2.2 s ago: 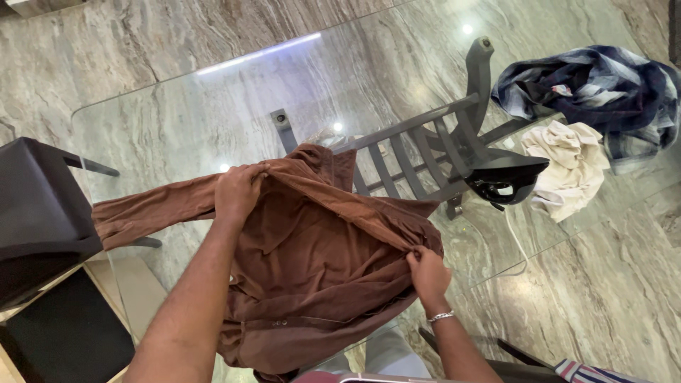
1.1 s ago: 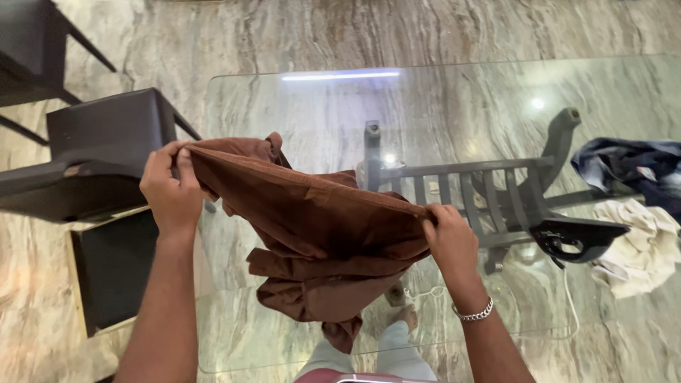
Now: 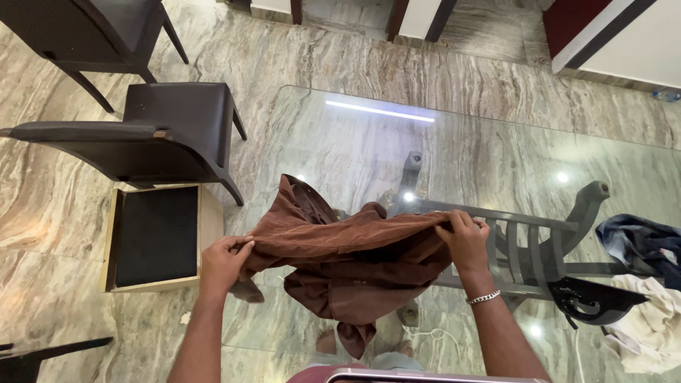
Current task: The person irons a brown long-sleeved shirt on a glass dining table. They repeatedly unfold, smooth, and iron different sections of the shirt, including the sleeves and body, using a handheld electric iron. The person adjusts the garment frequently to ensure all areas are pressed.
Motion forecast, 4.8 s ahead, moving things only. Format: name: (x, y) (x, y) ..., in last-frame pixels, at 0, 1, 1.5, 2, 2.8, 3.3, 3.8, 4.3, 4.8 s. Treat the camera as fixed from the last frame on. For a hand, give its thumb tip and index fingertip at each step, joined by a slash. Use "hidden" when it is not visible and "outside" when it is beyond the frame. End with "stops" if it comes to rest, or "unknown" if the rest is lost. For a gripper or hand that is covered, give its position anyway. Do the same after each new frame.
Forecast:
brown long-sleeved shirt: (346, 255) (340, 254) (352, 236) (300, 197) (331, 254) (338, 261) (367, 257) (368, 298) (404, 265)
left hand: (251, 244)/(248, 237) (236, 228)/(233, 217) (215, 207)/(216, 192) (38, 176)/(34, 169) (289, 309)/(286, 306) (369, 290)/(364, 284) (379, 287)/(391, 276) (403, 272)/(404, 267) (321, 151)/(320, 146)
right hand: (438, 227)/(446, 217) (454, 195)/(456, 192) (489, 181)/(483, 172) (517, 83)/(523, 80) (405, 178)/(397, 169) (378, 262)/(401, 251) (391, 301)/(395, 265) (413, 306)/(409, 278) (526, 280)/(522, 264)

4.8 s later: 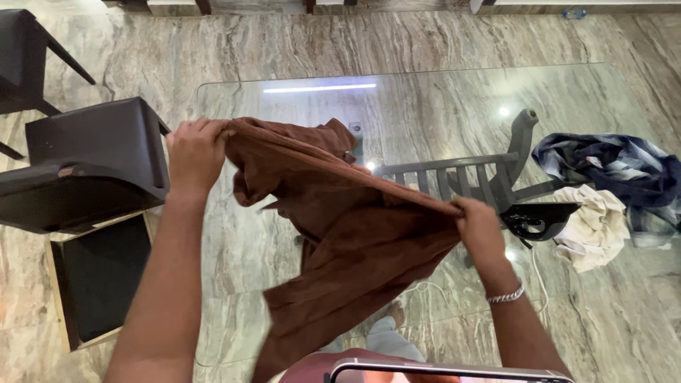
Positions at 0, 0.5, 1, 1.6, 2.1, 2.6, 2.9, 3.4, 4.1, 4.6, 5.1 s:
brown long-sleeved shirt: (340, 229) (337, 231) (335, 229) (384, 211) (307, 181) outside (25, 369) (233, 255) (310, 228) (291, 201) (287, 206)
left hand: (226, 132)/(225, 128) (234, 203)/(240, 192) (249, 222)/(242, 220) (277, 202)/(275, 182) (137, 217)/(134, 212) outside outside (135, 117)/(138, 114) (307, 122)/(310, 122) (341, 135)/(340, 135) (347, 154)/(343, 145)
right hand: (456, 214)/(450, 201) (455, 203)/(454, 191) (453, 201)/(455, 194) (531, 136)/(535, 138) (337, 167)/(341, 162) outside/(141, 376) (170, 346)/(189, 334) (329, 264)/(336, 263) (416, 257)/(417, 252) (436, 258)/(425, 250) (433, 260)/(421, 250)

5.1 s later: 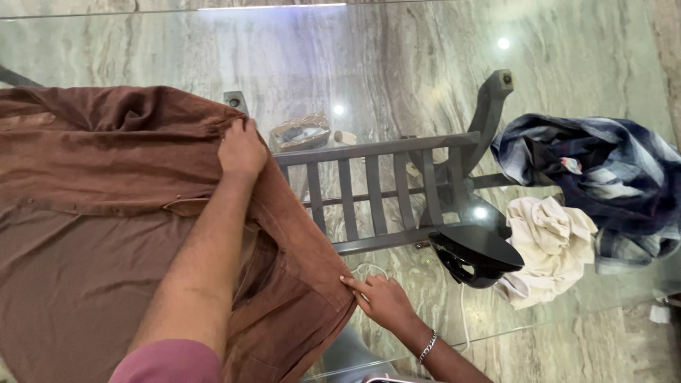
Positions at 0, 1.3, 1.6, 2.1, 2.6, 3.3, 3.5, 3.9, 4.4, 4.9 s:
brown long-sleeved shirt: (149, 229) (141, 247) (153, 242) (150, 252) (147, 243) stops
black electric iron: (475, 255) (475, 255) (475, 255) (475, 255) (460, 254) (375, 268) (332, 283) (297, 260) (302, 270) (288, 254)
left hand: (255, 138)/(250, 121) (270, 243)/(260, 229) (259, 267)/(258, 252) (277, 272)/(267, 253) (318, 279)/(315, 231) (324, 324)/(319, 288) (326, 324)/(323, 292) (325, 324)/(331, 297) (297, 292)/(287, 266) (297, 294)/(278, 256)
right hand: (357, 295)/(344, 280) (322, 298)/(324, 264) (323, 296)/(325, 263) (369, 280)/(384, 276) (439, 263)/(455, 262) (385, 261)/(395, 259) (341, 270)/(353, 262) (302, 246)/(321, 241) (307, 256)/(326, 253) (293, 242)/(311, 238)

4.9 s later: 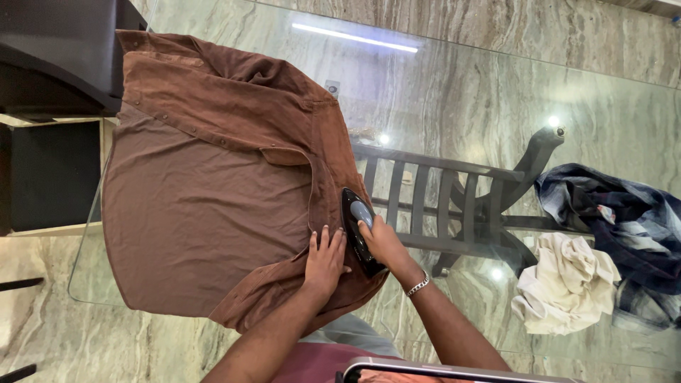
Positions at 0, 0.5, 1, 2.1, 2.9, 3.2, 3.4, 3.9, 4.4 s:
black electric iron: (362, 226) (365, 238) (364, 234) (369, 244) (371, 246) (365, 232) (365, 233) (366, 242) (369, 235)
left hand: (349, 270)/(343, 232) (350, 275)/(339, 223) (350, 276)/(339, 222) (336, 260)/(337, 216) (337, 259)/(335, 215) stops
right hand: (361, 221)/(374, 226) (365, 236)/(378, 238) (365, 233)/(378, 236) (368, 242)/(382, 244) (372, 244)/(381, 231) (366, 229)/(375, 216) (366, 231)/(374, 217) (367, 239)/(377, 225) (372, 234)/(381, 220)

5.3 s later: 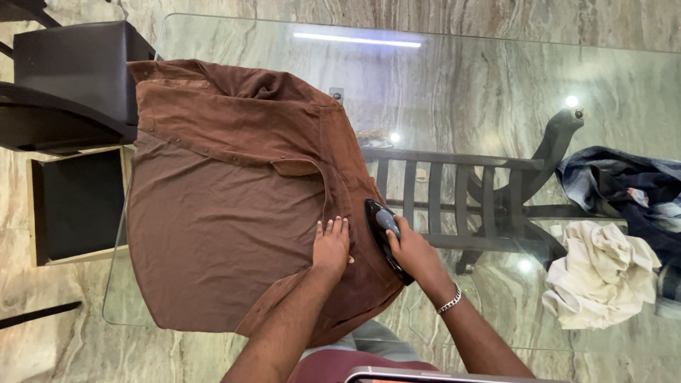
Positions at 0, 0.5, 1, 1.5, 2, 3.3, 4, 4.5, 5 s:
black electric iron: (385, 234) (383, 227) (387, 234) (391, 226) (388, 221) (389, 249) (398, 266) (400, 269) (413, 273)
left hand: (351, 261)/(344, 218) (351, 262)/(345, 218) (352, 261)/(345, 217) (353, 260)/(346, 216) (352, 259)/(346, 216) (356, 259)/(347, 216) (355, 260)/(348, 217) (362, 270)/(366, 247) (360, 307)/(368, 287)
right hand: (391, 231)/(398, 217) (388, 226)/(394, 210) (393, 232)/(399, 216) (397, 223)/(402, 208) (392, 217)/(398, 202) (394, 249)/(398, 232) (405, 274)/(408, 253) (406, 281)/(409, 259) (423, 277)/(427, 257)

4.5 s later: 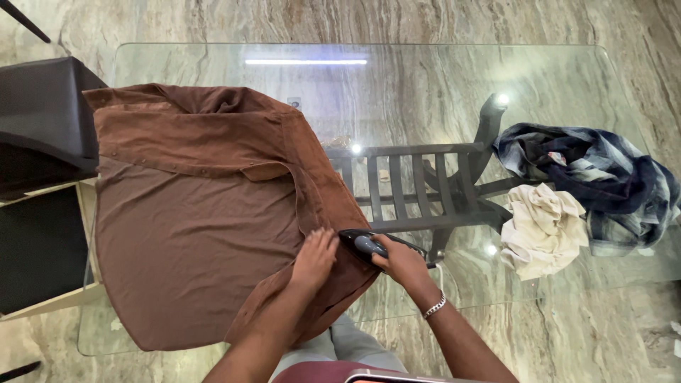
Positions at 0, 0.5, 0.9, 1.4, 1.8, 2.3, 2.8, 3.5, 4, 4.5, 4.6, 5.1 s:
black electric iron: (367, 247) (380, 251) (363, 241) (382, 252) (373, 241) (387, 243) (371, 222) (359, 207) (355, 216) (344, 203) (344, 203) (347, 208)
left hand: (334, 258)/(335, 236) (336, 294)/(341, 274) (330, 301)/(338, 286) (326, 307)/(333, 291) (340, 301)/(335, 287) (354, 284)/(343, 272) (367, 296)/(366, 266) (357, 287)/(368, 271) (351, 293)/(364, 277) (353, 305)/(364, 278) stops
right hand: (373, 257)/(374, 237) (389, 252)/(390, 235) (372, 243)/(372, 226) (387, 249)/(386, 234) (376, 234)/(374, 220) (390, 239)/(387, 225) (371, 218)/(370, 203) (361, 204)/(360, 190) (357, 213)/(358, 200) (345, 198)/(346, 185) (345, 199)/(346, 185) (349, 205)/(350, 193)

